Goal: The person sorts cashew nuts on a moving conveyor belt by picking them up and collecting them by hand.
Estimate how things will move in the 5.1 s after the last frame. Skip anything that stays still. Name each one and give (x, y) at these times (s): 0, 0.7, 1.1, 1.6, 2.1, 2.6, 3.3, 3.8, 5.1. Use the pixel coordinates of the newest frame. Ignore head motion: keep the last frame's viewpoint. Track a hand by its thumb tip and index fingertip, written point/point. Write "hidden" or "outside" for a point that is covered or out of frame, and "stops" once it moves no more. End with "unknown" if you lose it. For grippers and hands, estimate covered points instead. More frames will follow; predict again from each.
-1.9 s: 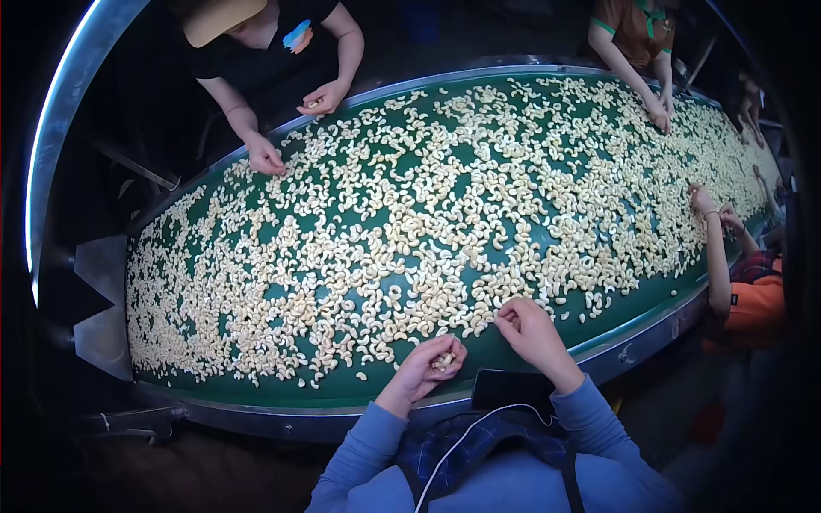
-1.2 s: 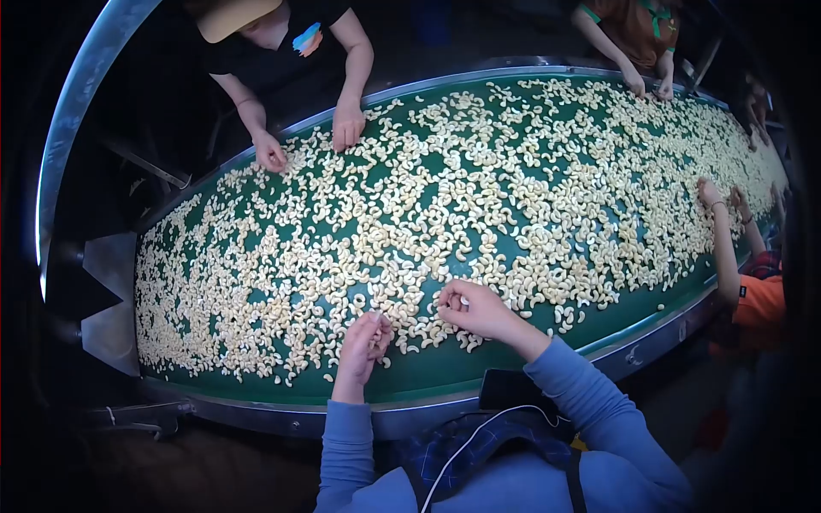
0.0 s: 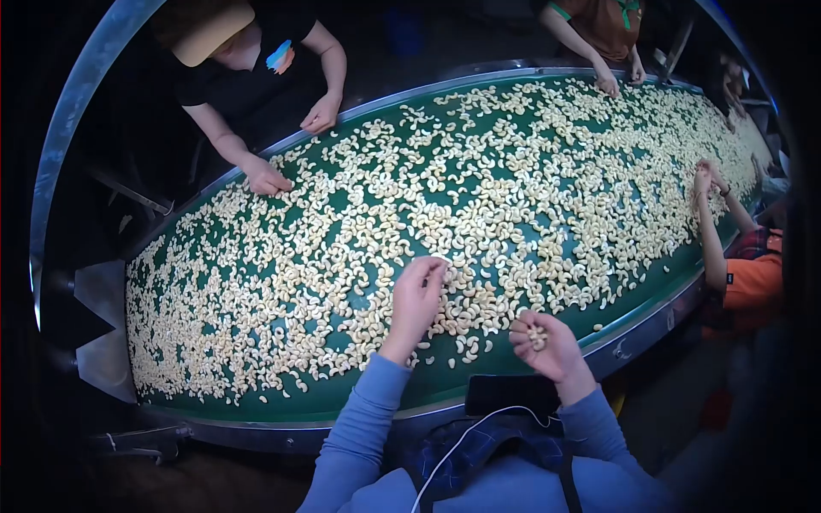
handful of cashews: hidden hidden hidden hidden (495, 278) (577, 283) (617, 265) (620, 255) hidden
left hand: (441, 267)/(443, 267) (425, 247)/(423, 242) (424, 234)/(422, 230) (429, 249)/(419, 245) (485, 267)/(488, 257) (584, 267)/(587, 276) (617, 241)/(616, 246) (614, 230)/(617, 238) (637, 240)/(635, 250)
right hand: (539, 308)/(535, 321) (611, 307)/(603, 310) (639, 288)/(631, 293) (649, 278)/(642, 284) (650, 267)/(648, 268) (635, 246)/(633, 242) (626, 256)/(624, 251) (636, 247)/(635, 244) (692, 219)/(689, 224)

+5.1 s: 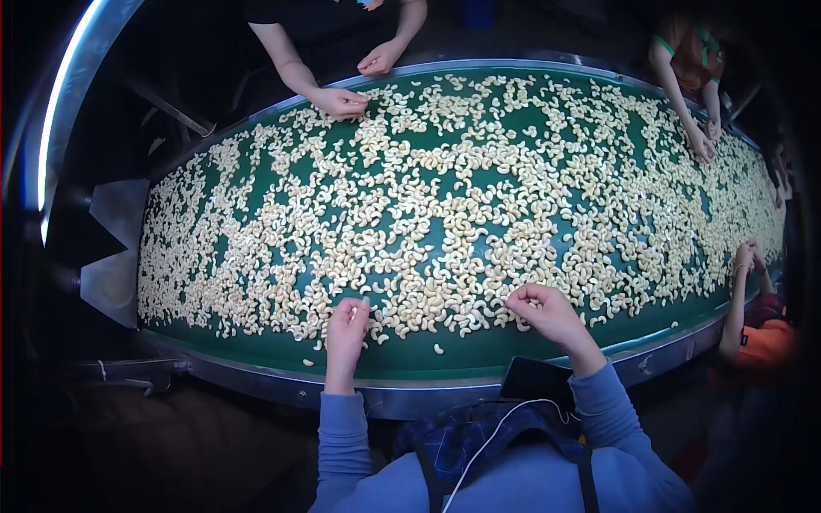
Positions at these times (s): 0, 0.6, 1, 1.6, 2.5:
handful of cashews: hidden hidden hidden (483, 332) (629, 322)
left hand: (364, 301)/(367, 310) (403, 314)/(392, 320) (402, 314)/(388, 321) (458, 306)/(487, 311) (626, 288)/(629, 296)
right hand: (510, 303)/(510, 308) (564, 311)/(563, 314) (531, 266)/(531, 263) (534, 274)/(536, 267) (613, 292)/(609, 312)

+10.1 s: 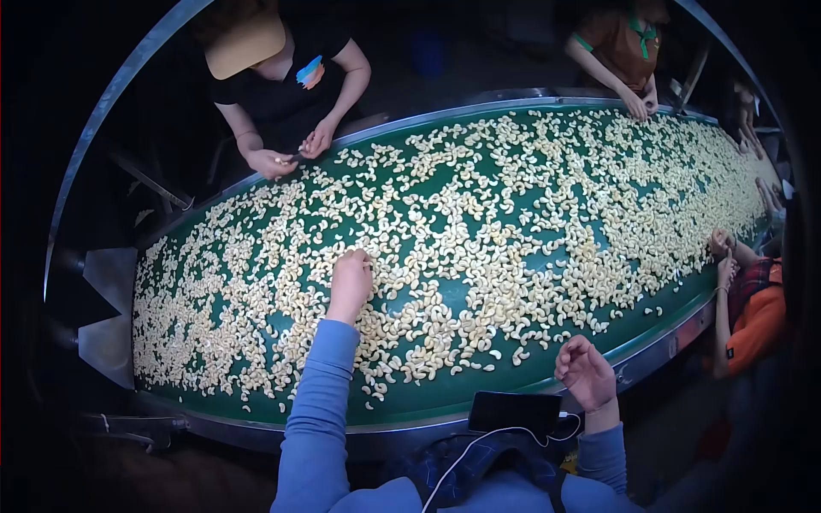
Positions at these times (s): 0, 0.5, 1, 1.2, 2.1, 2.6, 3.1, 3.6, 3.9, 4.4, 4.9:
handful of cashews: hidden (420, 287) (437, 298) (444, 302) hidden hidden hidden hidden hidden hidden hidden
left hand: (363, 265)/(364, 260) (433, 277)/(431, 270) (446, 288)/(445, 281) (443, 287)/(441, 283) (511, 229)/(510, 232) (607, 256)/(601, 253) (551, 209)/(549, 205) (569, 193)/(568, 190) (592, 193)/(591, 189) (606, 186)/(604, 184) (601, 220)/(599, 218)
right hand: (592, 344)/(570, 348) (565, 329)/(559, 325) (483, 318)/(479, 314) (482, 331)/(479, 327) (649, 292)/(645, 288) (641, 271)/(632, 272) (730, 308)/(727, 317) (669, 380)/(663, 382) (673, 377)/(668, 379) (681, 369)/(678, 370) (692, 351)/(690, 349)

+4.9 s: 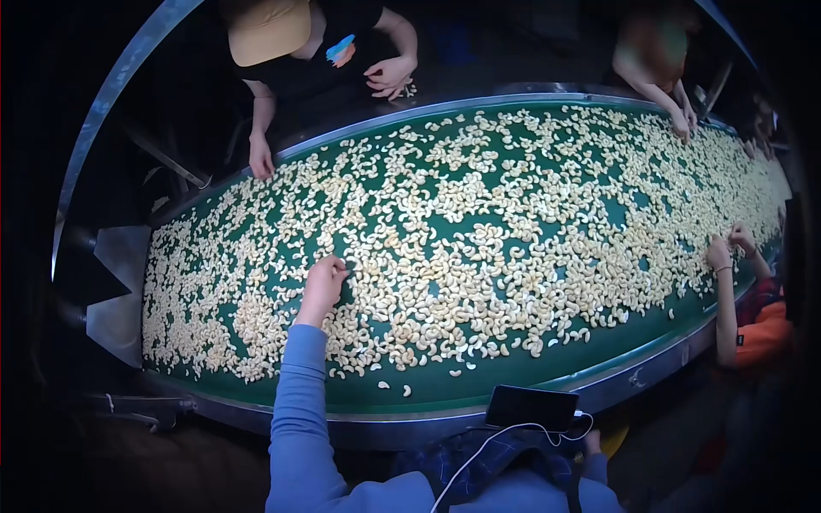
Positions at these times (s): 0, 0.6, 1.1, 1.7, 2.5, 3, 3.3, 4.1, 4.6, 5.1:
handful of cashews: hidden (496, 340) hidden hidden hidden hidden (581, 334) (686, 309) (686, 289) (699, 277)
left hand: (345, 274)/(341, 271) (490, 306)/(499, 321) (529, 315)/(530, 325) (548, 310)/(547, 319) (544, 350)/(536, 355) (578, 305)/(569, 312) (580, 306)/(581, 312) (681, 289)/(688, 297) (683, 266)/(686, 278) (684, 255)/(678, 256)
right hand: (586, 425)/(586, 421) (591, 320)/(585, 302) (594, 283)/(597, 278) (585, 288)/(588, 283) (614, 281)/(616, 280) (635, 280)/(630, 284) (675, 269)/(672, 281) (700, 268)/(699, 266) (698, 260)/(695, 258) (691, 263)/(689, 258)

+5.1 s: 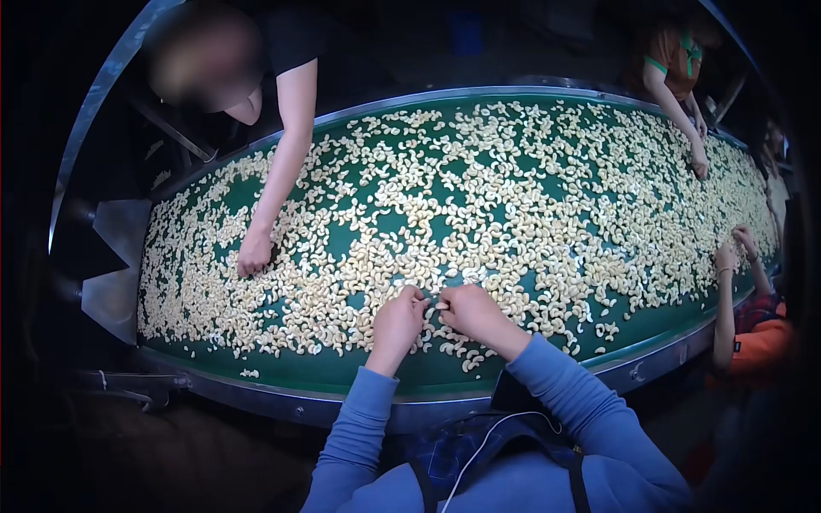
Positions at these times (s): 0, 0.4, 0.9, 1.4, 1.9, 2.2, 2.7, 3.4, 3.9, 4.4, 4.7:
handful of cashews: (414, 338) (440, 331) hidden hidden hidden hidden hidden (651, 294) (662, 270) (671, 249) (675, 238)
handful of cashews: (443, 305) (509, 328) (655, 337) hidden hidden hidden hidden hidden hidden hidden hidden
left hand: (426, 301)/(418, 300) (446, 308)/(453, 309) (399, 271)/(399, 264) (420, 250)/(421, 243) (452, 220)/(452, 215) (477, 239)/(471, 233) (520, 250)/(514, 245) (651, 273)/(653, 284) (671, 247)/(666, 252) (666, 226)/(663, 227) (677, 220)/(672, 221)
right hand: (446, 314)/(447, 305) (501, 313)/(495, 320) (657, 313)/(658, 330) (640, 401)/(646, 401) (679, 386)/(681, 382) (726, 336)/(727, 330) (702, 286)/(699, 282) (684, 241)/(683, 239) (684, 231)/(681, 231) (706, 231)/(703, 234) (696, 233)/(696, 233)

